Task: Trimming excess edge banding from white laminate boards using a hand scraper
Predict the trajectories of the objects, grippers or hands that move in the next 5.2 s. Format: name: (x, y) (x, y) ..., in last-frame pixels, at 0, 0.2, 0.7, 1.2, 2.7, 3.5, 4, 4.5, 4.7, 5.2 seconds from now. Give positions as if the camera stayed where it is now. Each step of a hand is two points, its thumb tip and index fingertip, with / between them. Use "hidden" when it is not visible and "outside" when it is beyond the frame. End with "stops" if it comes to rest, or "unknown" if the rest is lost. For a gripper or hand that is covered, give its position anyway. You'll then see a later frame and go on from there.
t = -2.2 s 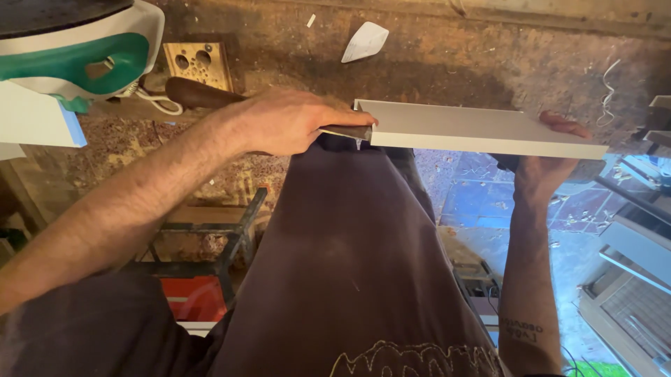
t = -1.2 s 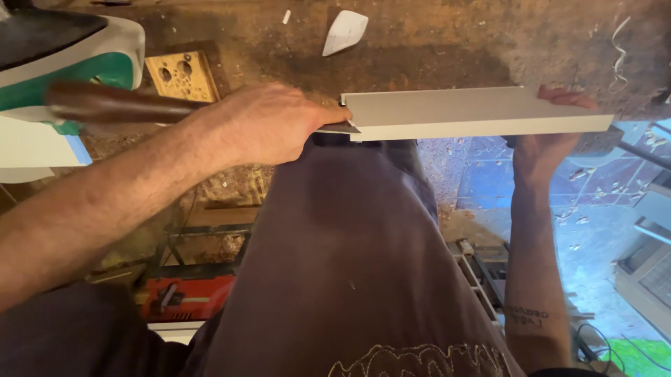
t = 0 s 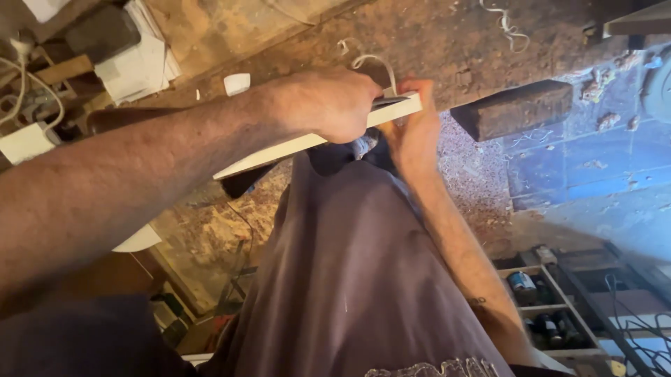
wide scraper with dark wooden handle: (168, 113) (166, 110) (112, 159) (151, 183) (175, 236) (168, 226) (122, 211) (120, 213) (127, 203) (123, 195)
short white laminate board: (315, 138) (318, 136) (309, 130) (256, 150) (245, 170) (151, 172) (168, 184) (172, 187) (171, 185) (173, 178)
left hand: (347, 121)/(360, 127) (358, 118)/(367, 120) (270, 105)/(296, 92) (170, 195)/(164, 176) (164, 197)/(162, 187) (131, 177)/(134, 160) (123, 220)/(117, 194) (115, 223)/(116, 192) (125, 214)/(123, 186) (116, 207)/(126, 178)
right hand: (366, 110)/(402, 95) (369, 112)/(403, 96) (363, 119)/(394, 86) (289, 159)/(270, 128) (270, 137)/(285, 134) (139, 201)/(142, 160) (146, 201)/(149, 162) (146, 201)/(152, 166) (140, 200)/(155, 169) (137, 190)/(152, 165)

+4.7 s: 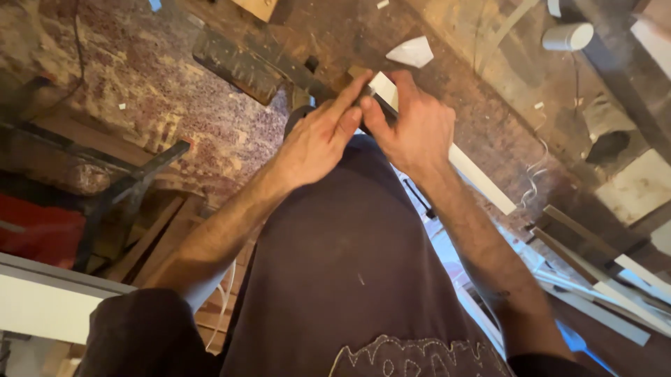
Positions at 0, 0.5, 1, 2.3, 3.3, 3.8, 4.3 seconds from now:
wide scraper with dark wooden handle: (362, 96) (371, 86) (374, 75) outside outside outside (365, 6)
short white laminate board: (451, 152) (460, 151) (467, 151) (470, 152) (475, 154) (472, 154) (489, 165)
left hand: (360, 110)/(370, 71) (372, 99)/(378, 67) (373, 78)/(382, 55) (407, 76)/(411, 85) (424, 83)/(418, 93) (421, 93)/(413, 94) (474, 138)/(424, 135)
right hand: (364, 103)/(387, 82) (377, 93)/(396, 81) (375, 98)/(401, 63) (508, 182)/(558, 176) (515, 162)/(536, 177) (519, 161)/(533, 176) (534, 174)/(540, 184)

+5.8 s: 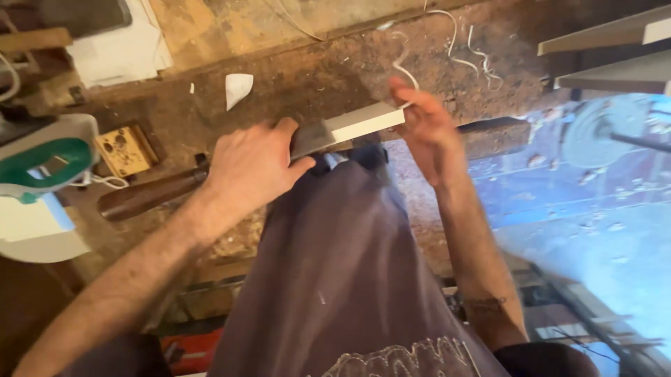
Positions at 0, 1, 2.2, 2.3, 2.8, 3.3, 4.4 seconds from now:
wide scraper with dark wooden handle: (199, 176) (73, 221) (126, 191) (133, 182) (131, 174) (155, 171) (166, 167)
short white laminate board: (341, 128) (260, 164) (241, 145) (220, 150) (208, 159) (215, 157) (217, 160)
left hand: (311, 164)/(291, 135) (146, 165)/(166, 163) (122, 204)/(127, 171) (130, 198)/(135, 166) (124, 186)/(133, 153) (161, 186)/(147, 147) (169, 191)/(158, 147)
right hand: (416, 128)/(399, 91) (319, 176)/(335, 168) (241, 161)/(251, 139) (215, 171)/(218, 130) (163, 176)/(174, 134) (152, 169)/(175, 138) (152, 162)/(175, 141)

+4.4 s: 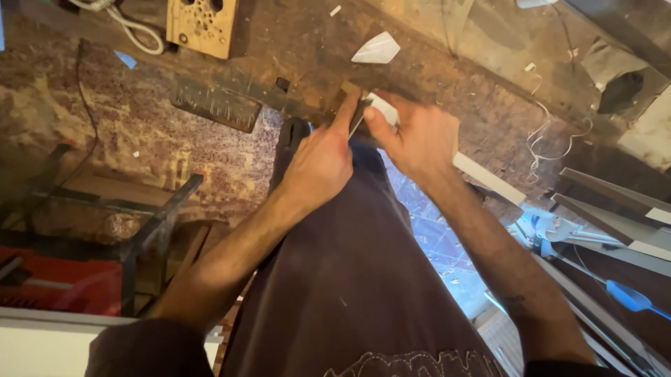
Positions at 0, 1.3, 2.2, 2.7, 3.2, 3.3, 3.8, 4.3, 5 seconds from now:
wide scraper with dark wooden handle: (356, 117) (241, 58) (284, 19) (265, 38) (419, 95) (440, 106) (523, 140) (525, 168) (439, 192)
short white laminate board: (457, 160) (469, 150) (473, 149) (483, 153) (485, 168) (491, 171) (502, 189) (513, 184) (533, 170)
left hand: (346, 144)/(357, 90) (336, 100)/(390, 107) (345, 89)/(388, 107) (368, 120)/(363, 128) (481, 166)/(467, 174) (496, 176)/(480, 181) (549, 199)/(526, 197) (551, 202)/(529, 179) (484, 190)/(490, 162)
right hand: (369, 112)/(377, 96) (502, 188)/(554, 171) (522, 162)/(525, 170) (522, 158)/(528, 167) (496, 171)/(511, 178) (489, 170)/(510, 177) (500, 182)/(524, 179) (493, 188)/(523, 179) (527, 216)/(522, 204)

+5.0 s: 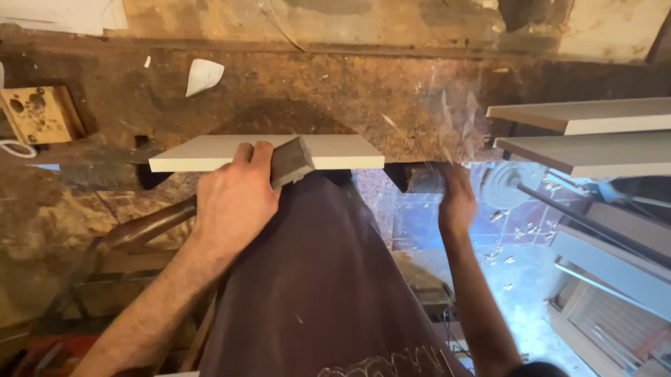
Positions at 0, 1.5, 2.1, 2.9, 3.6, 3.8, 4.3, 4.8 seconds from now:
wide scraper with dark wooden handle: (192, 206) outside outside outside (127, 263) (206, 240) (254, 247) (211, 233)
short white laminate board: (275, 151) outside outside outside stops
long white laminate board: (592, 156) (592, 156) (592, 156) (592, 156) (592, 156) (592, 156) outside (471, 176)
left hand: (272, 183)/(263, 154) outside outside outside (142, 260)/(153, 250) (220, 241)/(229, 231) (267, 247)/(274, 227) (223, 235)/(216, 218)
right hand: (450, 180)/(441, 167) outside outside unknown

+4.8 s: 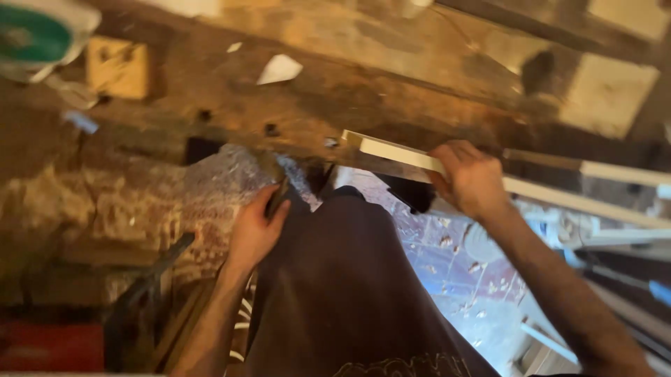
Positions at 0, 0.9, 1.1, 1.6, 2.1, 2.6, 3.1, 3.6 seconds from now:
wide scraper with dark wooden handle: (275, 201) (35, 157) (50, 155) (47, 139) (47, 125) (19, 139) outside outside
long white laminate board: (514, 188) (253, 157) (254, 158) (134, 162) (143, 149) (199, 149) (213, 111) (231, 107)
left hand: (287, 203)/(280, 188) (42, 161)/(30, 127) (54, 155)/(48, 124) (34, 150)/(58, 121) (27, 136)/(60, 114) outside/(45, 114) (6, 101)/(57, 89) (18, 101)/(85, 96)
right hand: (429, 174)/(432, 156) (213, 142)/(221, 125) (213, 146)/(221, 125) (82, 142)/(115, 117) (74, 127)/(110, 110) (106, 140)/(122, 109) (195, 134)/(205, 112) (221, 142)/(239, 117)

